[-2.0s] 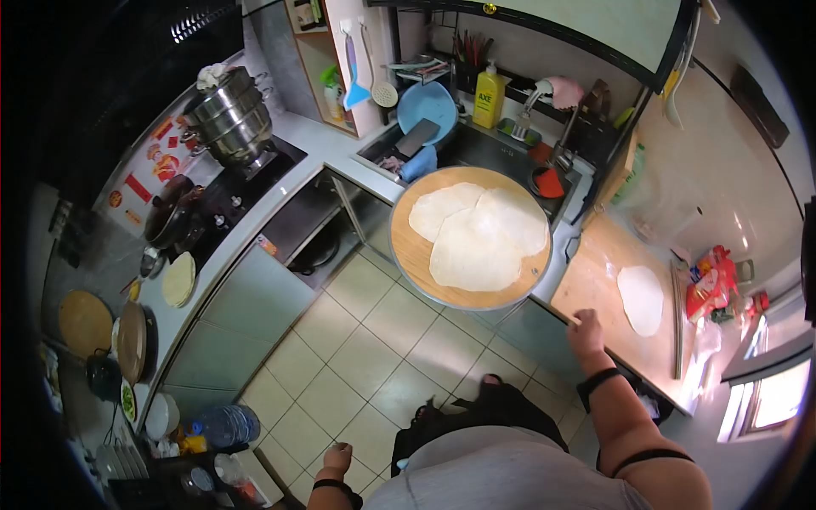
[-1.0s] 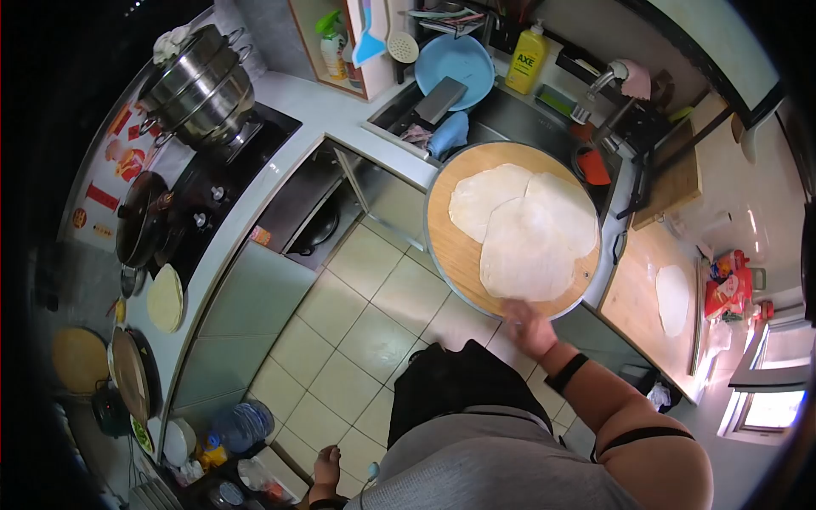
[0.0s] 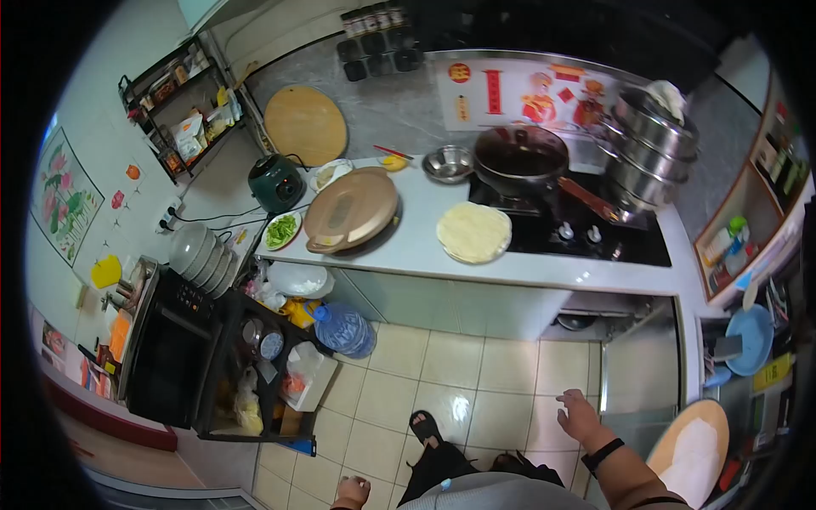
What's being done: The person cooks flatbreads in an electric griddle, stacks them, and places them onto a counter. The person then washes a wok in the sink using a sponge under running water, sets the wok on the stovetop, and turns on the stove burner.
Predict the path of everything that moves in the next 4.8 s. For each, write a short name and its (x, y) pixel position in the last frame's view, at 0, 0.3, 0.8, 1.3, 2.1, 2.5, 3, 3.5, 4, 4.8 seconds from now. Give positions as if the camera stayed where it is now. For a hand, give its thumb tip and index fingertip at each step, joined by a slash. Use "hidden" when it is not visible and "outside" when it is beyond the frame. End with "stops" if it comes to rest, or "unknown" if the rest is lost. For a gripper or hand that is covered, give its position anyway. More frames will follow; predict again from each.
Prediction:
tan electric griddle lid: (351, 209) (351, 209) (351, 209) (352, 211) (350, 207) (348, 146) (366, 134) (367, 134) (364, 138) (357, 127)
left hand: (369, 483)/(365, 482) (313, 393)/(308, 387) (310, 252)/(308, 236) (309, 247)/(314, 239) (302, 237)/(307, 232) (302, 113)/(303, 108) (332, 79)/(332, 74) (336, 79)/(333, 75) (341, 73)/(333, 76) (323, 114)/(320, 108)
right hand: (561, 413)/(560, 401) (478, 355)/(478, 345) (509, 259)/(517, 254) (494, 257)/(499, 253) (449, 271)/(456, 270) (458, 254)/(463, 255) (474, 249)/(486, 242) outside unknown

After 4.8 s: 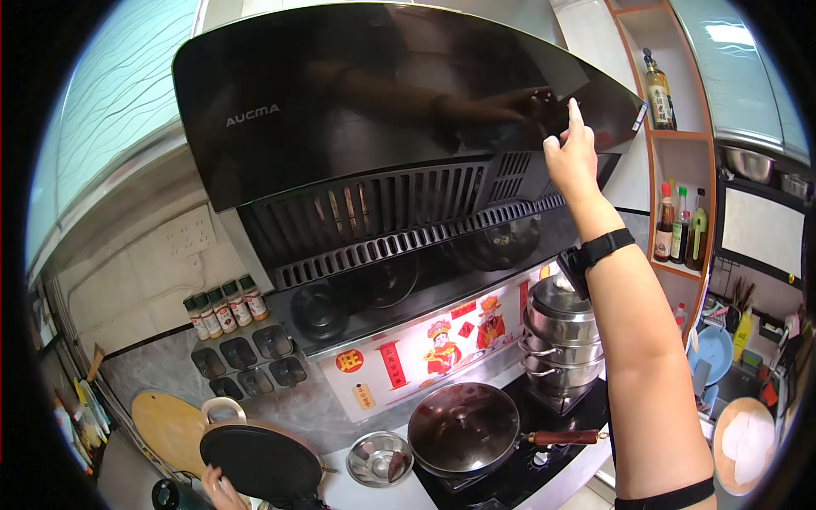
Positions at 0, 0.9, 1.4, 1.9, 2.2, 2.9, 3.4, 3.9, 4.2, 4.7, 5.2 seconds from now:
single cooked flatbread: outside outside outside outside outside outside outside outside outside (366, 464) (379, 458)

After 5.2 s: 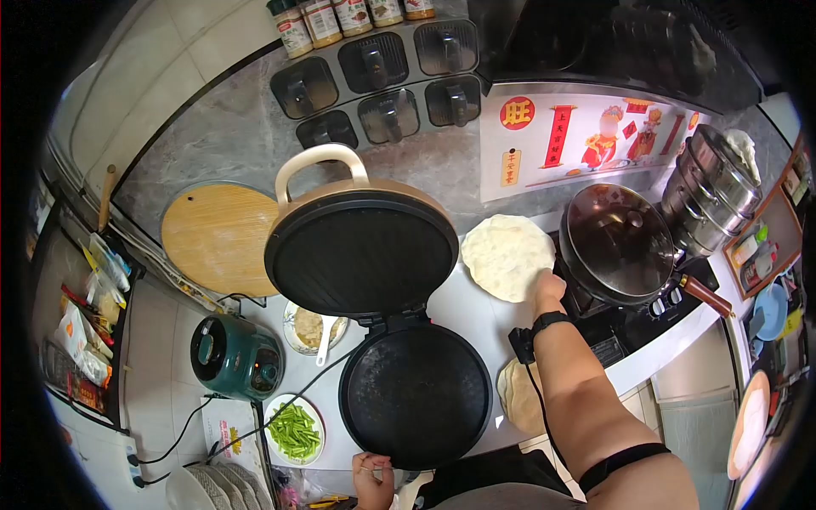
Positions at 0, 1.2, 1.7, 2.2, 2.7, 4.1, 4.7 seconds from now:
raw round dough sheet: hidden (747, 444) (747, 444) (747, 444) (745, 443) (683, 482) (459, 453)
left hand: (384, 465)/(384, 459) (603, 496)/(607, 488) (710, 463)/(705, 463) (744, 443)/(739, 438) (739, 447)/(736, 445) outside/(673, 497) (431, 504)/(419, 488)
right hand: (548, 269)/(541, 278) (705, 479)/(706, 477) (730, 484)/(727, 485) (747, 467)/(746, 469) (747, 460)/(746, 463) (722, 458)/(718, 453) (520, 430)/(503, 421)

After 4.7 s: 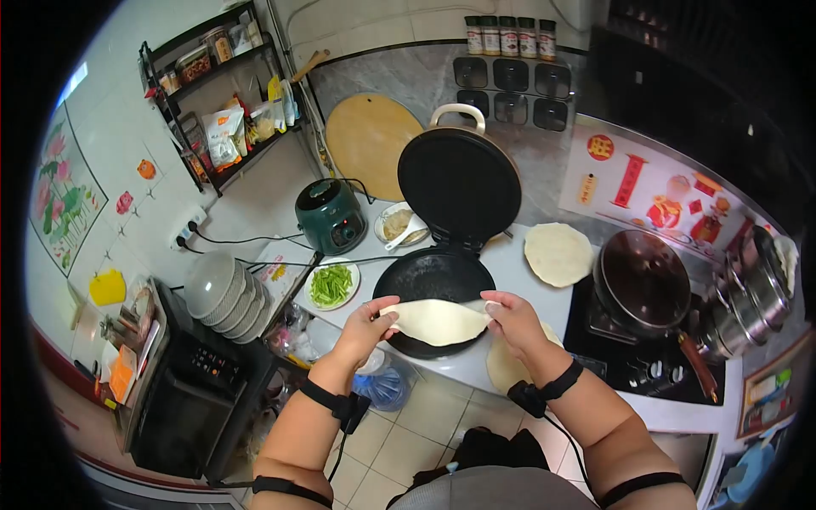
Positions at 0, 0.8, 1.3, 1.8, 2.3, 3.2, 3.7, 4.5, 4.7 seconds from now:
tan electric griddle lid: (459, 184) (459, 184) (459, 184) (471, 194) (440, 246) (428, 296) (429, 308) stops
raw round dough sheet: (437, 320) (436, 310) (428, 303) (433, 308) (433, 308) hidden hidden hidden hidden
left hand: (397, 314)/(398, 303) (419, 313)/(421, 289) (411, 225)/(413, 207) (442, 114)/(441, 107) (394, 214)/(387, 203) (388, 360)/(395, 353) (500, 313)/(505, 301) (537, 257)/(527, 264) (542, 254)/(539, 259)
right hand: (486, 307)/(480, 297) (445, 313)/(444, 301) (440, 303)/(440, 285) (528, 397)/(536, 385) (537, 485)/(543, 480) (540, 496)/(544, 493) (549, 412)/(550, 412) (547, 445)/(546, 441) (548, 458)/(547, 455)

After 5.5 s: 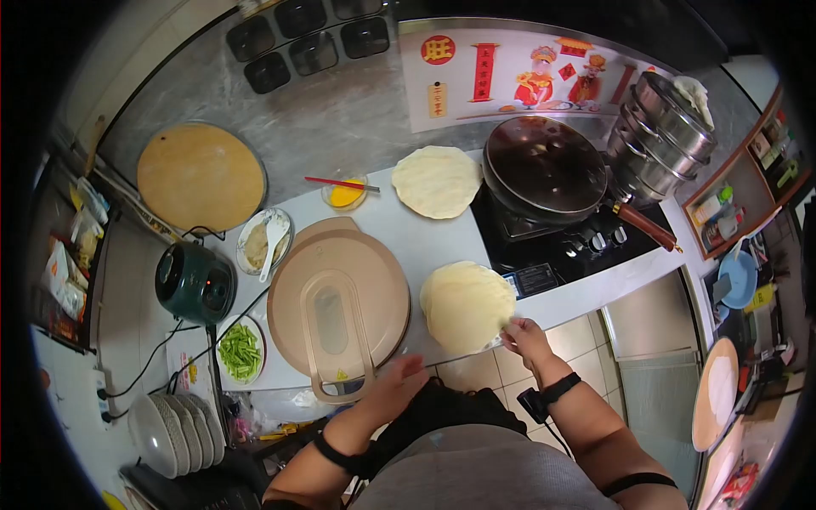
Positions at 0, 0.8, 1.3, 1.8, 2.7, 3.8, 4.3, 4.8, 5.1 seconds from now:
single cooked flatbread: (436, 181) (436, 181) (436, 181) (436, 181) (436, 181) (436, 181) (423, 200) hidden hidden
stack of cooked flatbreads: (467, 307) (466, 303) (467, 303) (472, 300) (429, 182) (438, 178) stops
left hand: (422, 375)/(422, 363) (458, 333)/(429, 319) (450, 324)/(433, 319) (452, 321)/(450, 323) (326, 342)/(329, 326) (318, 340)/(328, 331) (317, 339)/(327, 331) (318, 332)/(329, 325) (320, 332)/(330, 325)
right hand: (506, 327)/(504, 325) (496, 320)/(496, 326) (499, 314)/(501, 323) (502, 312)/(498, 314) (440, 191)/(440, 188) (463, 195)/(460, 205) (458, 186)/(460, 197) (447, 186)/(454, 195) (448, 178)/(452, 183)

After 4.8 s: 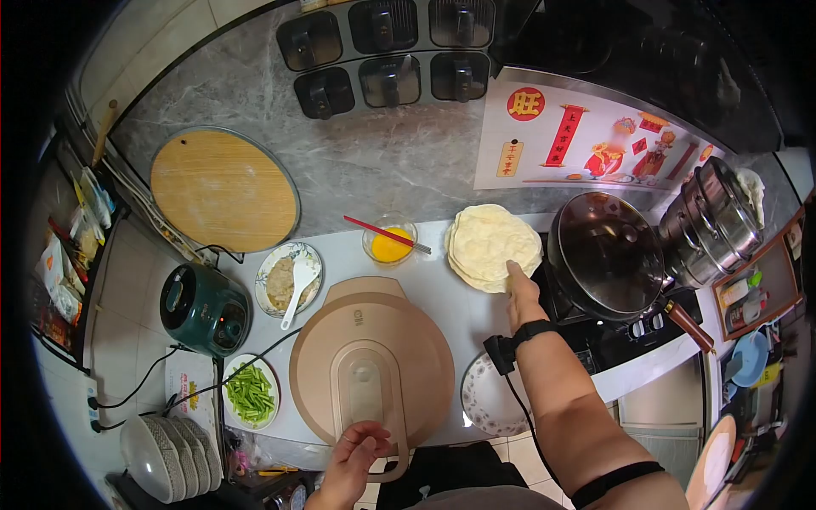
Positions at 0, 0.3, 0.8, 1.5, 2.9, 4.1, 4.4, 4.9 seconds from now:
stack of cooked flatbreads: (493, 246) (495, 246) (490, 246) (521, 387) (516, 389) (546, 406) (549, 439) outside
white plate with floral rim: (498, 393) (498, 393) (498, 393) (498, 393) (513, 400) (544, 416) (548, 443) outside
left hand: (369, 438)/(378, 427) (371, 438)/(380, 427) (380, 445)/(388, 432) (472, 472)/(479, 465) (475, 417)/(477, 411) (502, 446)/(498, 422) (502, 483)/(492, 458) outside
right hand: (509, 262)/(511, 270) (512, 255)/(512, 257) (510, 262)/(509, 260) (549, 406)/(543, 394) (566, 388)/(559, 395) (598, 407)/(587, 407) (613, 427)/(598, 423) outside

